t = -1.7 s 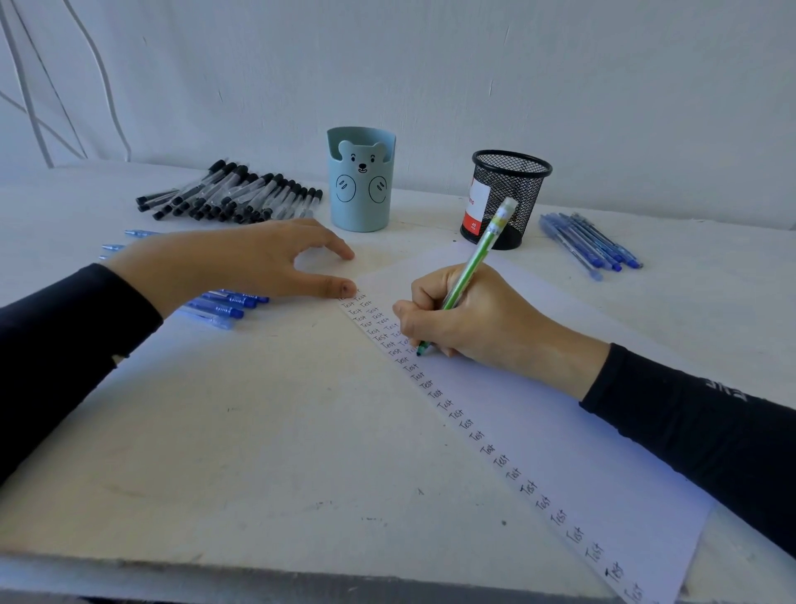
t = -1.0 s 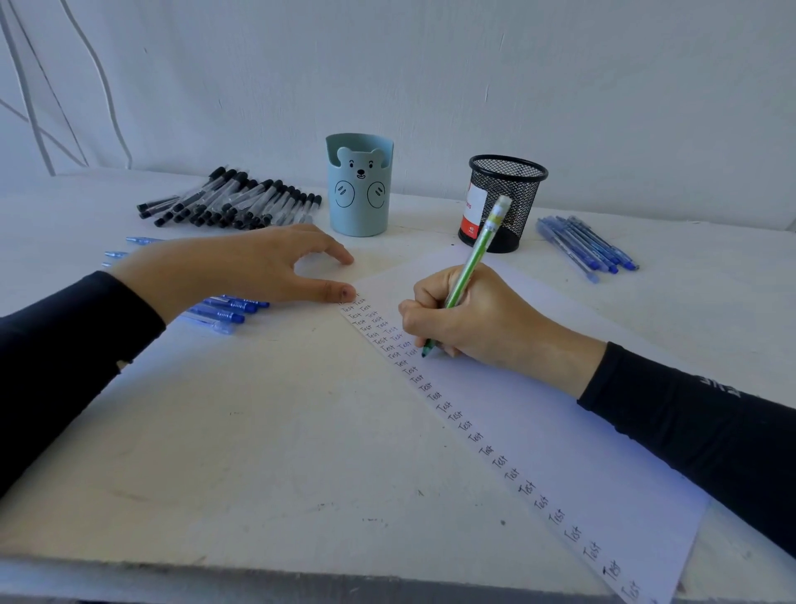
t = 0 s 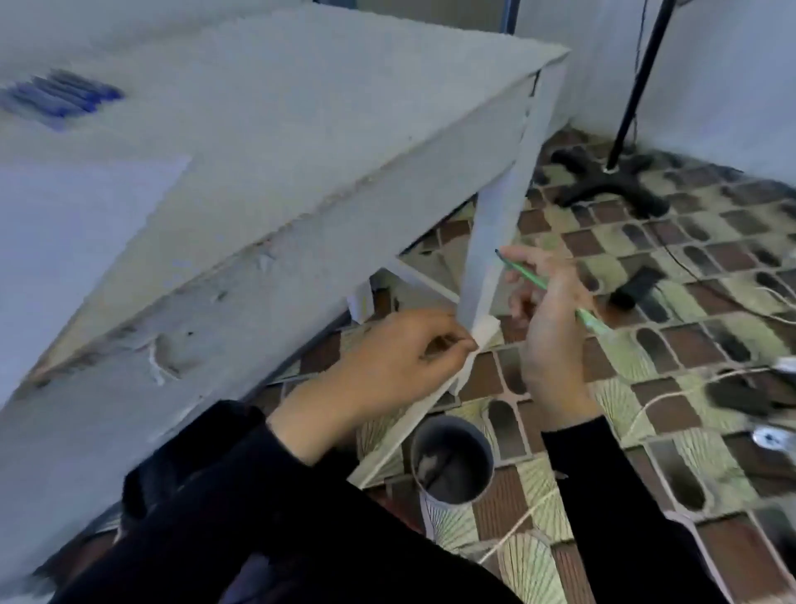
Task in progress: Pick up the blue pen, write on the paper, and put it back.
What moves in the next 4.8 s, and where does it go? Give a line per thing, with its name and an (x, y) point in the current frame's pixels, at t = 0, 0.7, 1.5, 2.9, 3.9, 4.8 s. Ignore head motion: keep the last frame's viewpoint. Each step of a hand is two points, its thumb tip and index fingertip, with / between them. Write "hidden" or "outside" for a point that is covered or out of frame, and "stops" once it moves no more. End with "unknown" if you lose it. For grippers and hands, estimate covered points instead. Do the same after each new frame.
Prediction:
left hand: (471, 343)/(473, 348) (465, 408)/(460, 419) (451, 410)/(450, 420) outside outside outside
right hand: (544, 258)/(501, 253) (469, 472)/(466, 467) (460, 461)/(460, 465) outside outside outside

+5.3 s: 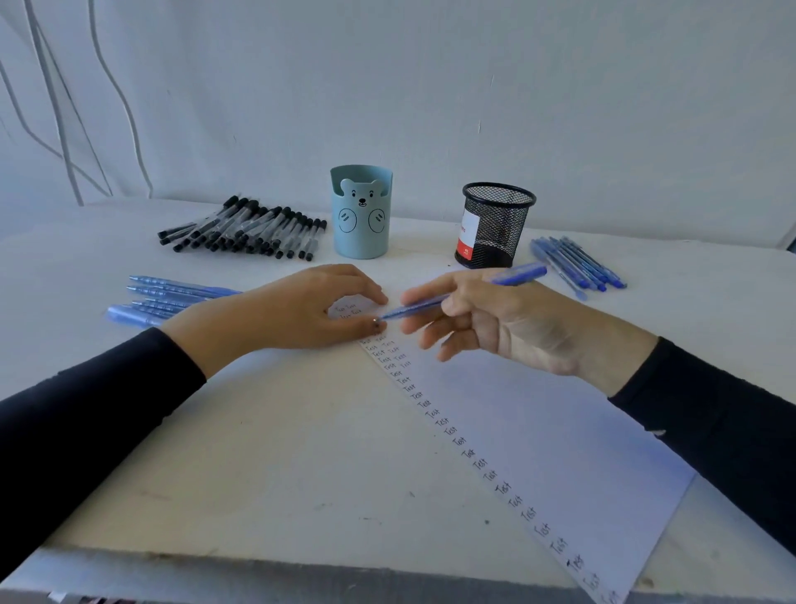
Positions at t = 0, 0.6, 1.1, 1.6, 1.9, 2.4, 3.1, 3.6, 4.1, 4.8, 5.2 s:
blue pen: (463, 294) (470, 302) (464, 305) (469, 302) (468, 302) (472, 299) (472, 294) (475, 267) (560, 256) hidden hidden
blue pen: hidden hidden hidden hidden hidden hidden hidden hidden hidden (229, 298) (210, 291)
left hand: (383, 323)/(389, 305) (369, 323)/(380, 298) (368, 323)/(377, 294) (367, 324)/(378, 296) (368, 323)/(378, 295) (368, 322)/(377, 293) (368, 323)/(378, 295) (367, 325)/(378, 295) (367, 324)/(379, 296) (291, 274)/(297, 268) (242, 288)/(247, 287)
right hand: (431, 305)/(405, 306) (411, 312)/(443, 334) (403, 320)/(436, 339) (408, 318)/(440, 335) (408, 319)/(435, 336) (413, 316)/(445, 333) (437, 246)/(423, 271) (472, 221)/(447, 244) (563, 268)/(558, 274) (479, 289)/(477, 295) (462, 291)/(456, 302)

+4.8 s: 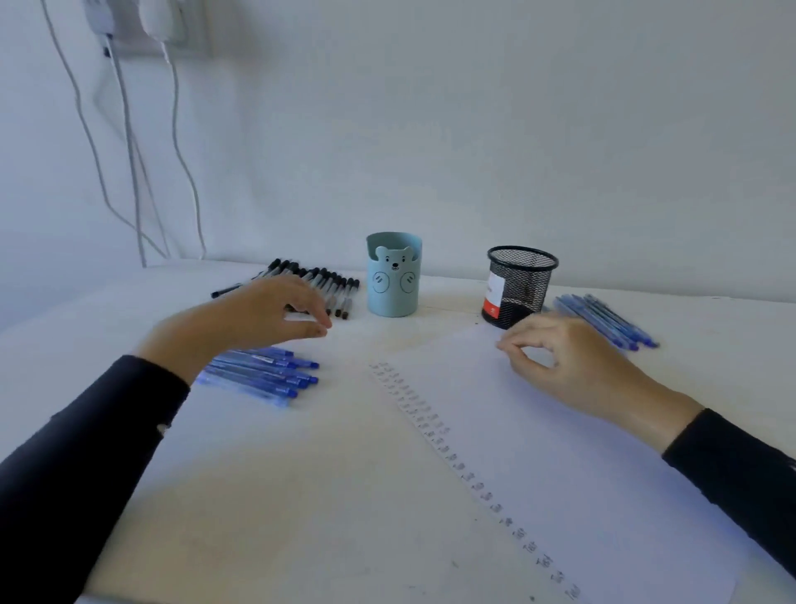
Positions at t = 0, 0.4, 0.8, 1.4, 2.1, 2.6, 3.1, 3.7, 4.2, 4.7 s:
blue pen: (271, 357) (255, 351) (383, 366) (462, 352) (551, 335) (504, 381) (494, 368) stops
left hand: (328, 334)/(334, 329) (283, 347)/(287, 346) (407, 366)/(414, 362) (356, 321)/(360, 321) (391, 383)/(397, 350) (387, 388)/(396, 351) stops
right hand: (505, 349)/(504, 355) (491, 353)/(483, 361) (502, 349)/(494, 355) (487, 355)/(485, 346) (551, 253)/(489, 300) (439, 379)/(432, 398) (423, 392)/(466, 418) (426, 400)/(462, 421) stops

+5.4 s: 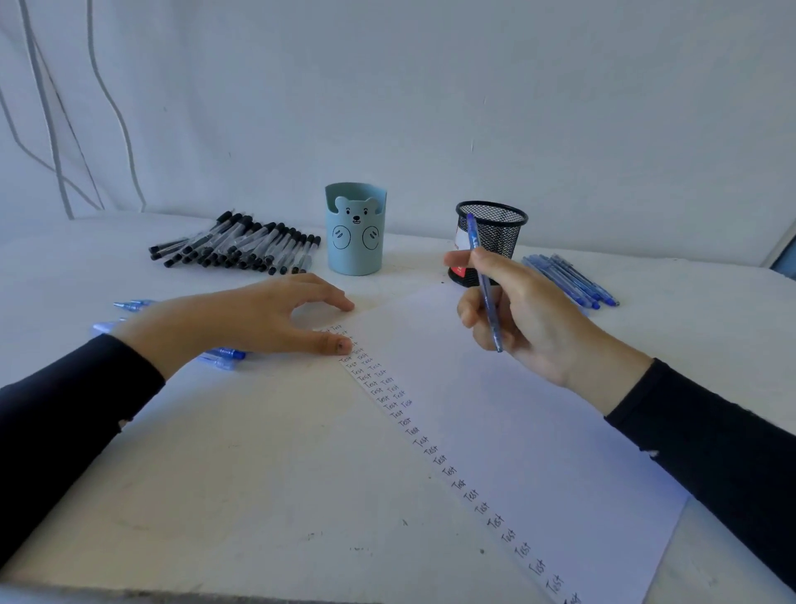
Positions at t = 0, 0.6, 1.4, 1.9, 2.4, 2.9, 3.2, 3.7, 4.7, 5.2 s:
blue pen: (484, 283) (553, 263) hidden hidden hidden hidden hidden hidden hidden hidden
blue pen: hidden hidden hidden (201, 310) (372, 337) (460, 275) (486, 243) (521, 311) (463, 326) (461, 328)
left hand: (347, 348)/(360, 310) (346, 350)/(360, 310) (333, 312)/(343, 292) (260, 314)/(263, 312) (380, 297)/(392, 275) (329, 293)/(337, 285) (350, 339)/(357, 311) stops
right hand: (472, 251)/(440, 263) (554, 274)/(558, 267) (548, 275)/(537, 279) (480, 306)/(460, 302) (430, 324)/(423, 308) (481, 275)/(489, 259) (524, 204)/(499, 206) (524, 227)/(468, 254) (398, 347)/(446, 366) (397, 357)/(444, 372)

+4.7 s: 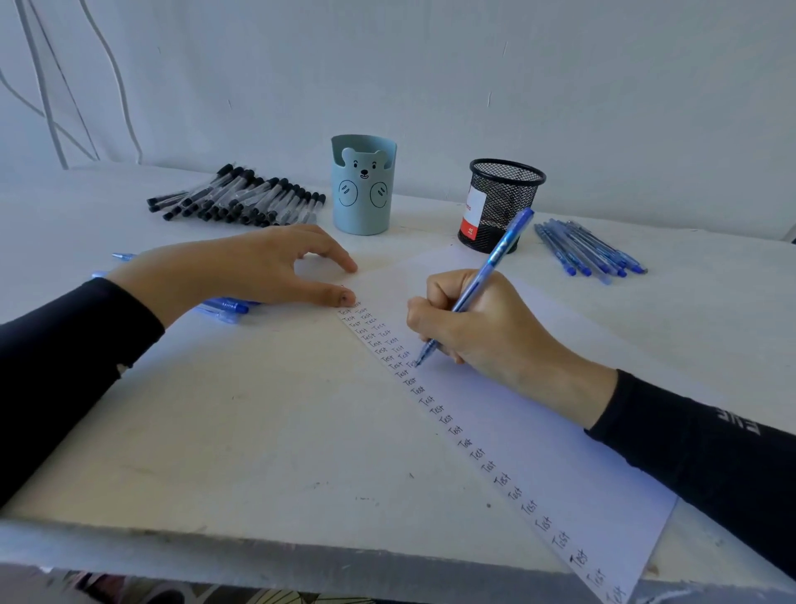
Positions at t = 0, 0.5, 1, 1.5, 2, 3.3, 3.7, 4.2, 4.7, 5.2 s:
blue pen: (475, 285) (473, 288) (473, 287) (473, 285) (494, 259) (499, 252) (487, 248) (623, 172) (553, 250) hidden
left hand: (353, 301)/(364, 271) (353, 301)/(363, 273) (353, 301)/(364, 272) (356, 300)/(364, 271) (352, 301)/(364, 273) (352, 301)/(362, 272) (351, 302)/(361, 272) (352, 301)/(364, 270) (353, 301)/(366, 270) (267, 268)/(270, 267)
right hand: (407, 306)/(456, 326) (405, 316)/(454, 332) (408, 318)/(456, 328) (410, 315)/(462, 325) (427, 257)/(454, 309) (484, 214)/(454, 223) (492, 215)/(461, 210) (609, 169)/(616, 166) (553, 261)/(541, 267) (477, 280)/(456, 281)

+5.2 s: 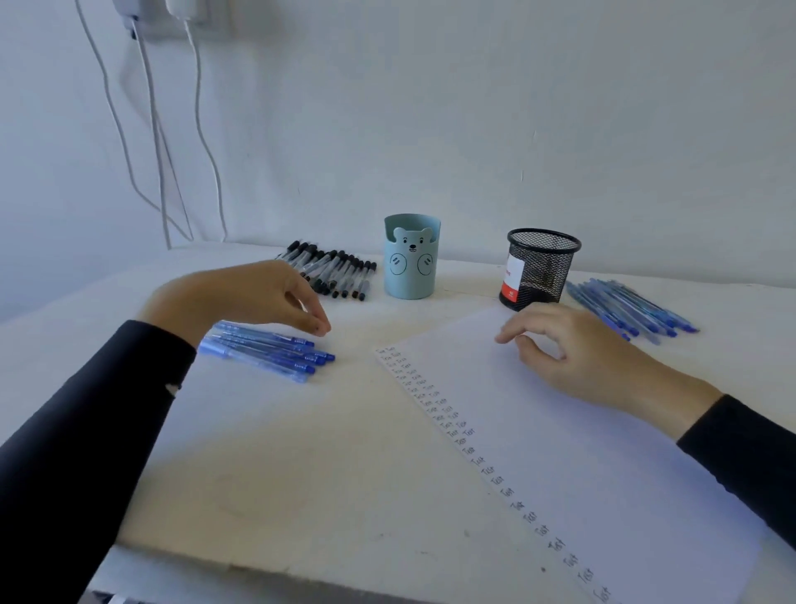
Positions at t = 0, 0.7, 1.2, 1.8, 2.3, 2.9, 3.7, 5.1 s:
blue pen: (280, 345) (285, 346) (359, 352) (448, 358) (575, 303) (524, 341) (516, 358) (517, 354)
left hand: (332, 334)/(333, 332) (322, 346)/(319, 344) (442, 352)/(445, 349) (387, 320)/(395, 316) (400, 361)/(407, 324) stops
right hand: (519, 342)/(500, 344) (520, 347)/(500, 350) (521, 347)/(498, 351) (489, 369)/(485, 360) (599, 215)/(535, 277) (493, 325)/(451, 343) (447, 397)/(493, 413) (457, 404)/(491, 415)

